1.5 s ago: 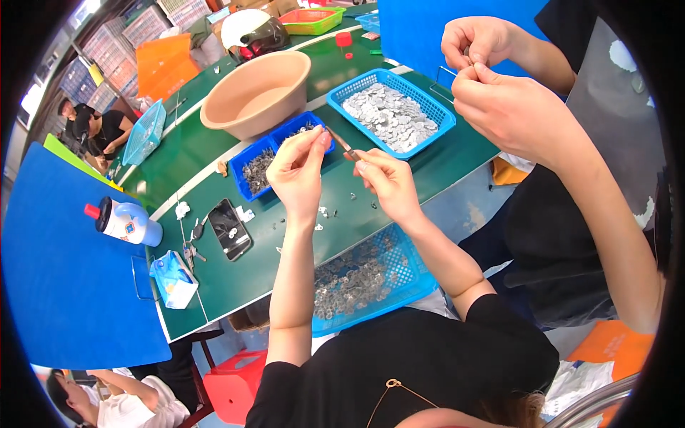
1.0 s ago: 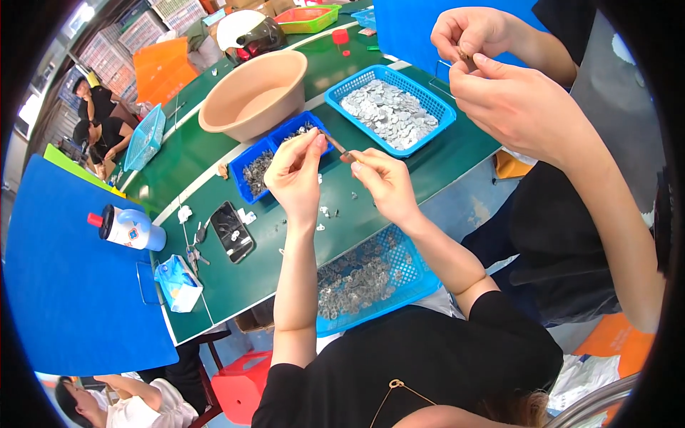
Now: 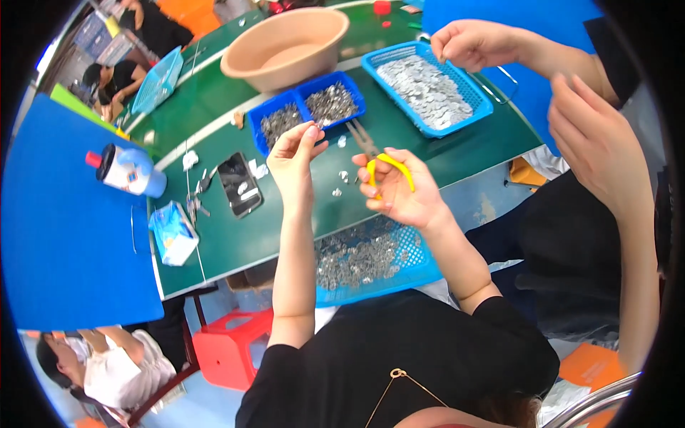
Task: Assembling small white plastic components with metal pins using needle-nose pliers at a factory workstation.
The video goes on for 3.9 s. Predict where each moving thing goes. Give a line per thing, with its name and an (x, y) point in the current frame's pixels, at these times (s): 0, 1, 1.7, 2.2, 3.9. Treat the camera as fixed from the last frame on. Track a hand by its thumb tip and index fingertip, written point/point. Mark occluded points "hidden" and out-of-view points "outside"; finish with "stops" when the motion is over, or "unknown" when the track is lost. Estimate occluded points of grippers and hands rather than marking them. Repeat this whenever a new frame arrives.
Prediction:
yellow-handled needle-nose pliers: (372, 153) (366, 202) (357, 204) stops
left hand: (309, 130)/(307, 124) (309, 193)/(305, 191) (312, 191)/(307, 182) (315, 191)/(311, 185) unknown
right hand: (390, 148)/(358, 161) (378, 196)/(355, 209) (360, 211)/(353, 196) (355, 212)/(348, 198) (358, 211)/(347, 202)

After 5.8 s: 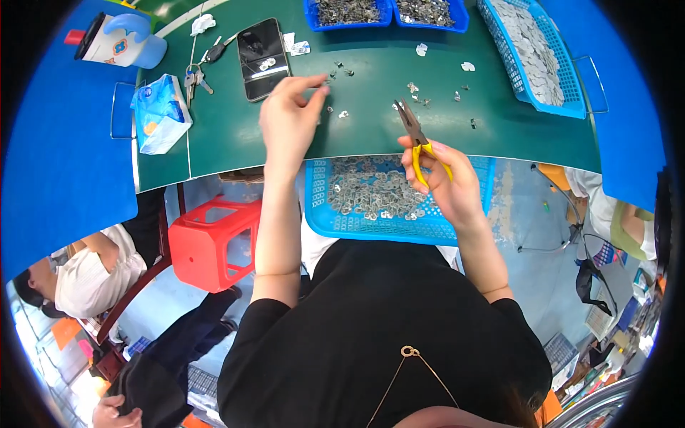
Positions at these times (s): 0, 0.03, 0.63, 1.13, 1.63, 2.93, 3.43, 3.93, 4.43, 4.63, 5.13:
yellow-handled needle-nose pliers: (420, 142) (421, 142) (414, 143) (396, 142) (393, 139) (403, 142) (403, 145) (401, 152) (406, 138) (414, 137) (409, 142)
small metal pin piece: (330, 109) (330, 109) (329, 110) (364, 105) (366, 107) (373, 107) (375, 113) (375, 108) hidden hidden hidden
left hand: (328, 92)/(323, 80) (324, 94)/(319, 82) (329, 113)/(326, 102) (356, 119)/(358, 107) (359, 121)/(363, 109) (366, 116)/(365, 105) (360, 111)/(373, 109) (356, 109)/(372, 107) (334, 93)/(330, 87) (323, 93)/(319, 81) (345, 116)/(348, 108)
right hand: (437, 142)/(402, 141) (438, 142)/(403, 141) (428, 146)/(399, 141) (399, 156)/(391, 135) (400, 154)/(392, 136) (411, 156)/(397, 137) (409, 161)/(398, 139) (419, 152)/(384, 158) (420, 140)/(389, 140) (430, 143)/(397, 140) (421, 151)/(394, 143)

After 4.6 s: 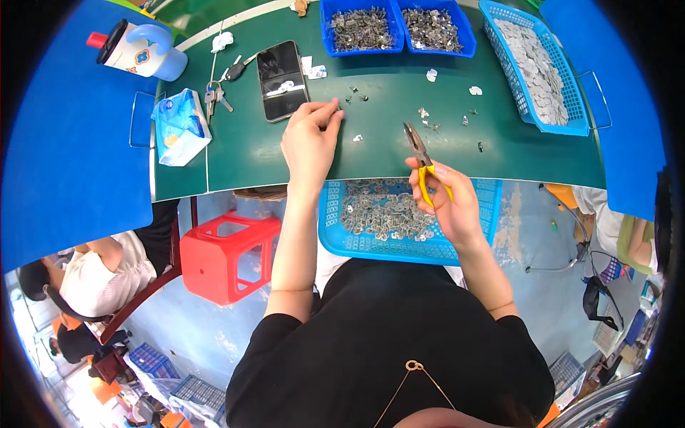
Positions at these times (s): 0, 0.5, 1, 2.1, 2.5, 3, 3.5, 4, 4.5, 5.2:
yellow-handled needle-nose pliers: (424, 160) (419, 165) (402, 166) (409, 173) (407, 188) (415, 180) (447, 182) (442, 173) (443, 174) (451, 178)
small white component with metal pin: (358, 138) (365, 139) (376, 129) (383, 137) (382, 147) hidden hidden hidden hidden hidden
small white component with metal pin: (409, 131) (409, 131) (409, 131) (409, 131) (409, 131) (409, 131) (413, 130) (431, 138) (433, 141) (440, 144)
left hand: (339, 116)/(336, 104) (360, 139)/(362, 131) (373, 135)/(364, 129) (381, 145)/(374, 135) (375, 155)/(368, 149) (358, 126)/(353, 120) (413, 139)/(407, 131) (425, 147)/(418, 127) (429, 150)/(421, 130) (429, 137)/(430, 135)
right hand: (439, 166)/(408, 163) (431, 174)/(406, 165) (405, 182)/(398, 154) (414, 186)/(404, 163) (422, 195)/(395, 184) (434, 184)/(401, 182) (458, 192)/(434, 182) (446, 189)/(440, 166) (449, 189)/(441, 170) (456, 188)/(444, 170)

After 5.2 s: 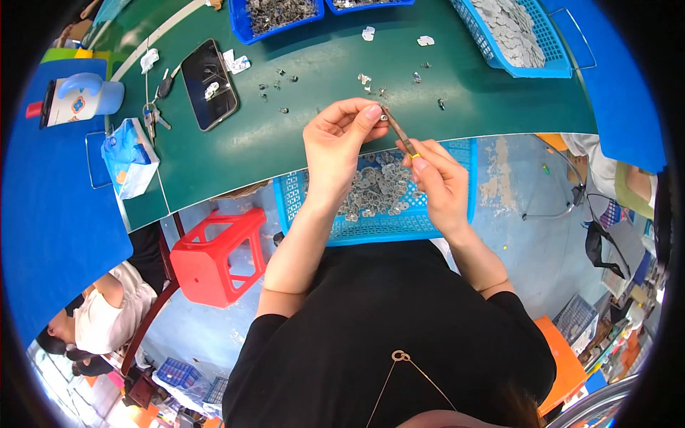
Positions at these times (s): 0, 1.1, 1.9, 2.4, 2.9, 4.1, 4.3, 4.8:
yellow-handled needle-nose pliers: (410, 148) (419, 129) (410, 133) (414, 135) (425, 144) (452, 113) (476, 85) (475, 80)
small white component with metal pin: (364, 78) (382, 80) (385, 89) (392, 98) (403, 105) hidden hidden hidden
left hand: (373, 107)/(375, 103) (380, 91)/(377, 86) (386, 102)/(383, 97) (382, 93)/(383, 91) (387, 90)/(394, 94) (371, 98)/(366, 90) (376, 98)/(370, 88) (396, 108)/(396, 81)
right hand: (417, 159)/(401, 139) (418, 144)/(417, 113) (413, 147)/(407, 120) (417, 148)/(411, 122) (445, 147)/(410, 138) (448, 125)/(457, 102) (467, 96)/(482, 77) (422, 103)/(422, 86)

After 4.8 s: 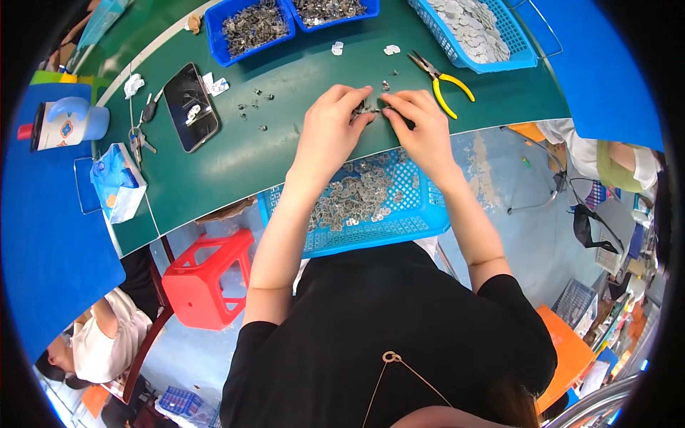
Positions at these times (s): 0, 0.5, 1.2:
left hand: (368, 117)/(366, 92) (352, 103)/(349, 86) (255, 134)/(240, 118)
right hand: (392, 110)/(391, 93) (385, 73)/(380, 64) (315, 141)/(316, 110)

